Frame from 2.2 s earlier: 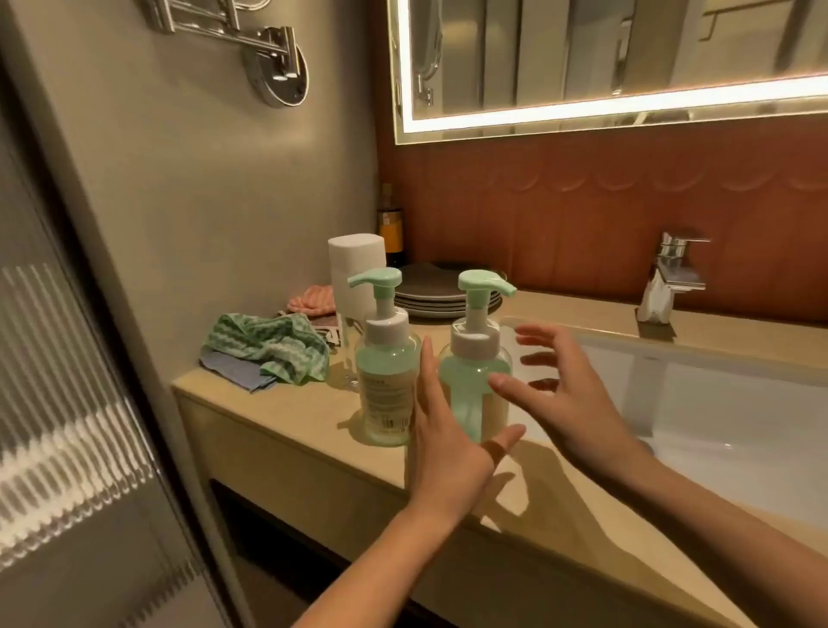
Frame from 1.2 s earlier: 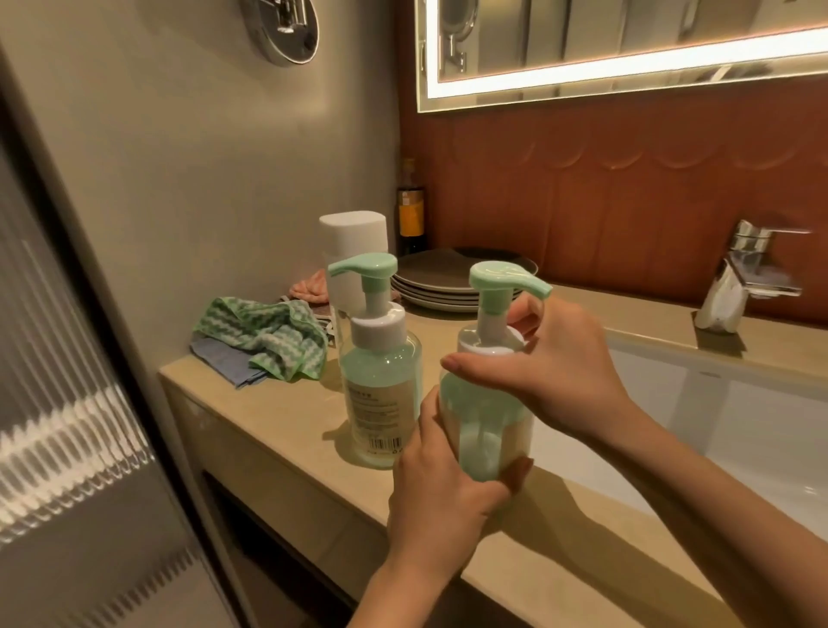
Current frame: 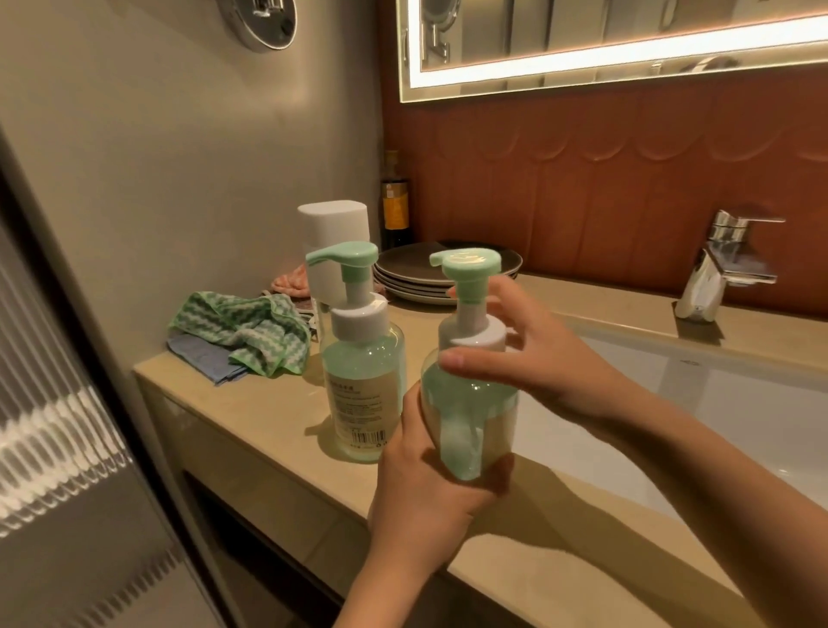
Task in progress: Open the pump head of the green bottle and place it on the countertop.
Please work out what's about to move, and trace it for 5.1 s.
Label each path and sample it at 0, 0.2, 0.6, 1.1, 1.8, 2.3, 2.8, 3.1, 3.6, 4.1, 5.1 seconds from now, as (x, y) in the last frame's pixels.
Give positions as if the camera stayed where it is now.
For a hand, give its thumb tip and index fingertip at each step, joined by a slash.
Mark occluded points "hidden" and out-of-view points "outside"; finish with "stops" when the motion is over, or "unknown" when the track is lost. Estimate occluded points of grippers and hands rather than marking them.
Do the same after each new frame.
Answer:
green bottle: (470, 414) (467, 414) (465, 415) (459, 410) (452, 415) (454, 402) (453, 400) (452, 399) (452, 396) (452, 393) (442, 396)
green and white pump head: (471, 304) (469, 303) (469, 305) (463, 306) (458, 303) (492, 260) (594, 216) (608, 242) (494, 322) (452, 319) (449, 313)
left hand: (523, 466)/(450, 373) (518, 466)/(440, 378) (515, 453)/(462, 379) (511, 457)/(439, 375) (504, 443)/(432, 366) (502, 458)/(426, 375) (507, 451)/(426, 375) (505, 446)/(418, 371) (497, 431)/(398, 353) (498, 435)/(407, 356) (497, 424)/(386, 350)
right hand: (427, 363)/(441, 287) (430, 356)/(462, 295) (406, 360)/(428, 296) (432, 352)/(424, 311) (400, 368)/(440, 279) (469, 313)/(521, 190) (562, 216)/(619, 179) (602, 233)/(636, 220) (467, 317)/(510, 304) (429, 309)/(468, 319) (492, 319)/(471, 315)

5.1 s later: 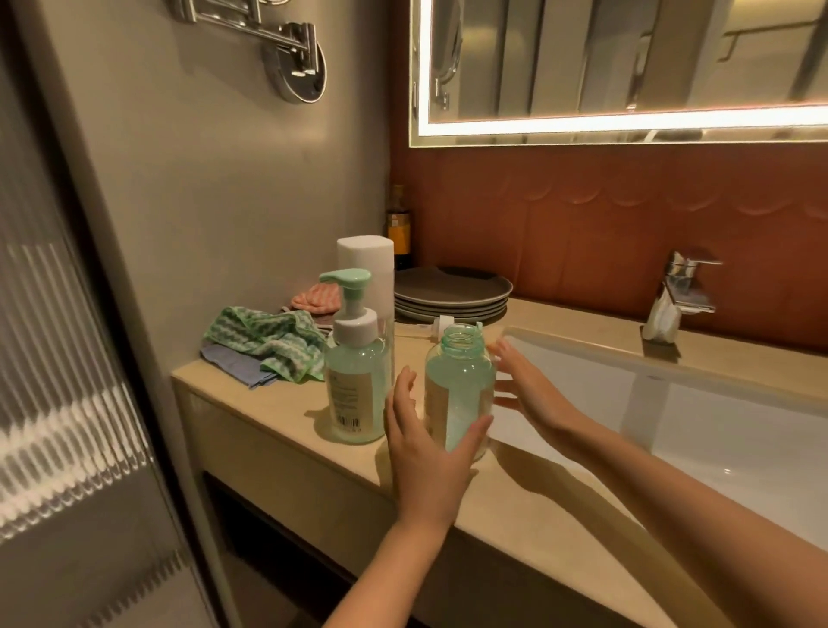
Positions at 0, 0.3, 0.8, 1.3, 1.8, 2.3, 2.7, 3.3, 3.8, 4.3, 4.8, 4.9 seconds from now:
green bottle: (459, 392) (458, 401) (423, 394) (394, 388) stops
green bottle: (356, 388) (356, 388) (343, 389) (428, 381) (490, 420) (503, 425) stops
green and white pump head: (353, 308) (353, 308) (340, 310) (432, 269) (500, 339) (519, 341) (524, 339) (521, 338) (518, 337) stops
left hand: (501, 415)/(411, 358) (410, 399)/(344, 361) (379, 403)/(333, 365) (482, 414)/(405, 338) (537, 455)/(466, 386) (551, 460)/(475, 385) (553, 466)/(487, 385) (551, 459)/(483, 381) (549, 462)/(482, 384) (548, 463)/(479, 384) (547, 461)/(478, 402) (542, 461)/(481, 407)
right hand: (494, 335)/(475, 332) (437, 371)/(456, 330) (395, 373)/(423, 333) (461, 381)/(474, 294) (510, 367)/(491, 323) (481, 379)/(505, 348) (499, 366)/(497, 307) (492, 383)/(502, 319) (505, 373)/(484, 323) (508, 367)/(484, 338) (486, 370)/(475, 339) (498, 377)/(473, 333)

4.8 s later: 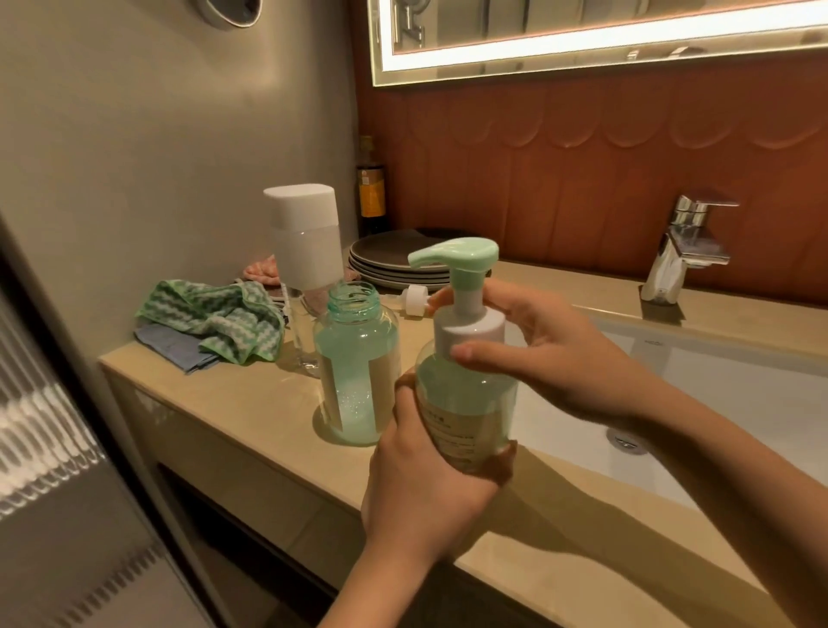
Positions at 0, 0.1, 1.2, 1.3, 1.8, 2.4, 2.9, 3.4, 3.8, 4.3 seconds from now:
green bottle: (466, 408) (466, 408) (456, 406) (458, 408) (456, 404) (439, 396) (394, 390) (395, 388) (393, 380) (399, 383)
green and white pump head: (468, 299) (469, 299) (465, 288) (464, 283) (443, 276) (406, 277) (331, 285) (354, 259) (362, 165) (499, 133)
left hand: (520, 454)/(438, 384) (515, 453)/(442, 390) (517, 443)/(426, 360) (515, 448)/(424, 358) (513, 435)/(414, 352) (486, 426)/(390, 353) (443, 417)/(360, 356) (442, 420)/(361, 350) (456, 416)/(355, 353) (449, 422)/(361, 358)
right hand: (435, 346)/(425, 306) (449, 354)/(422, 297) (434, 333)/(430, 293) (449, 335)/(426, 292) (413, 336)/(425, 287) (386, 296)/(461, 178) (283, 236)/(377, 218) (339, 219)/(366, 214) (378, 86)/(354, 102) (527, 93)/(510, 118)

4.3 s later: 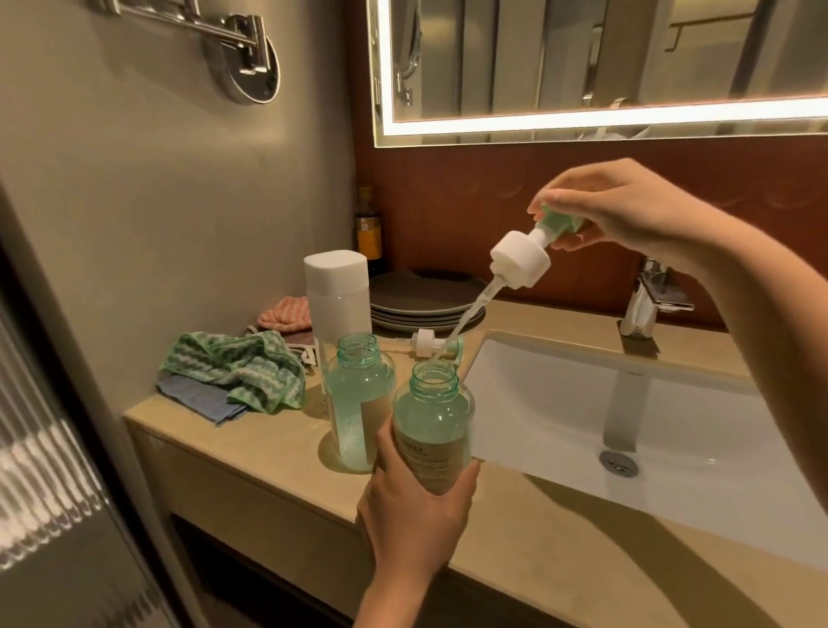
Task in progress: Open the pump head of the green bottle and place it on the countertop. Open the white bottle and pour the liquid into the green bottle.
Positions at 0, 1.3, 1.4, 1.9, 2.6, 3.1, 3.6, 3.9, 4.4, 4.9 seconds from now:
green bottle: (433, 429) (431, 427) (430, 427) (429, 426) (410, 438) stops
green and white pump head: (533, 243) (410, 368) (411, 366) (402, 366) stops
tall frosted white bottle: (340, 324) (340, 324) (340, 324) (340, 324) (340, 324) (331, 327) (241, 368) (161, 386) (350, 424) (408, 480)
white bottle cap: (336, 272) (336, 272) (336, 272) (336, 272) (336, 272) (312, 272) (222, 293) (117, 286) (275, 252) (408, 353)
left hand: (482, 463)/(398, 407) (482, 468)/(394, 405) (480, 466)/(392, 403) (479, 455)/(376, 404) (282, 379)/(279, 376) (291, 401)/(295, 397) (269, 379)/(203, 336) (231, 376)/(144, 329) (423, 407)/(353, 339) (495, 514)/(429, 421)
right hand: (539, 195)/(523, 210) (420, 370)/(427, 356) (418, 376)/(422, 358) (436, 354)/(441, 325) (365, 290)/(373, 254) (277, 297)/(329, 257) (173, 328)/(217, 273) (15, 338)/(98, 250) (159, 257)/(344, 265) (322, 380)/(316, 339)

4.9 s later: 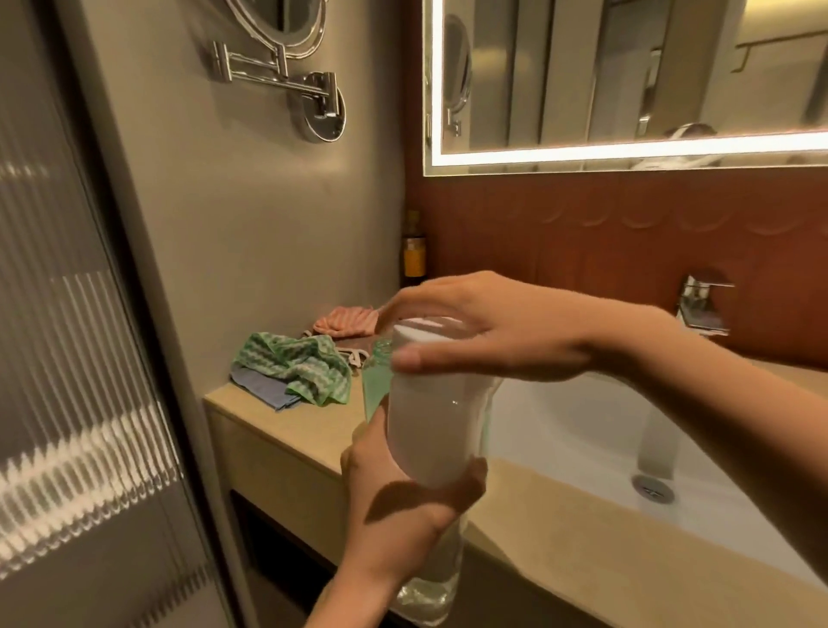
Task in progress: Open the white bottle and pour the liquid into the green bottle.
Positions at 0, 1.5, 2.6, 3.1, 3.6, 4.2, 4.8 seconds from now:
green bottle: (443, 423) (443, 423) (443, 423) (443, 423) (443, 423) (443, 423) (463, 419)
tall frosted white bottle: (433, 453) (468, 493) (451, 491) (490, 431) (552, 350) (557, 346) (513, 341)
white bottle cap: (435, 341) (491, 422) (559, 524) (569, 517) stops
left hand: (499, 475)/(452, 403) (521, 530)/(467, 435) (522, 525)/(479, 452) (574, 470)/(519, 385) (644, 371)/(577, 301) (506, 419)/(420, 362) (510, 448)/(423, 387)
right hand: (374, 351)/(368, 331) (400, 384)/(486, 402) (542, 554)/(519, 466) (513, 531)/(506, 349) (523, 408)/(557, 273) (521, 364)/(563, 260) (486, 370)/(508, 290)

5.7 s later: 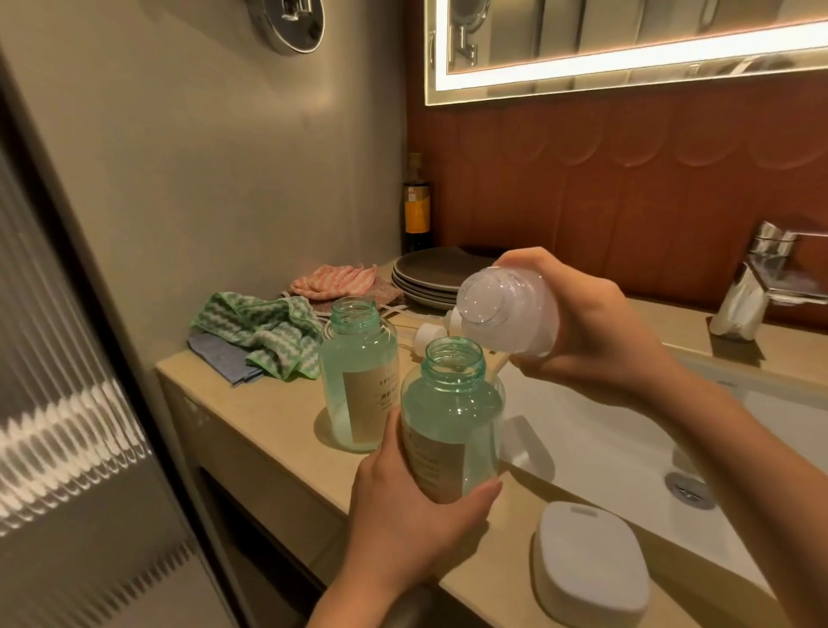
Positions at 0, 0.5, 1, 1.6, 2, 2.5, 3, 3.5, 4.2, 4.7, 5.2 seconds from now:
green bottle: (452, 422) (453, 426) (454, 428) (454, 433) (457, 435) stops
left hand: (505, 493)/(428, 389) (501, 496)/(434, 402) (507, 497)/(438, 393) (505, 498)/(444, 394) (491, 488)/(444, 394) (448, 455)/(448, 392) stops
right hand: (503, 369)/(491, 269) (505, 371)/(485, 276) (507, 363)/(486, 268) (520, 356)/(490, 269) (527, 346)/(493, 266) stops

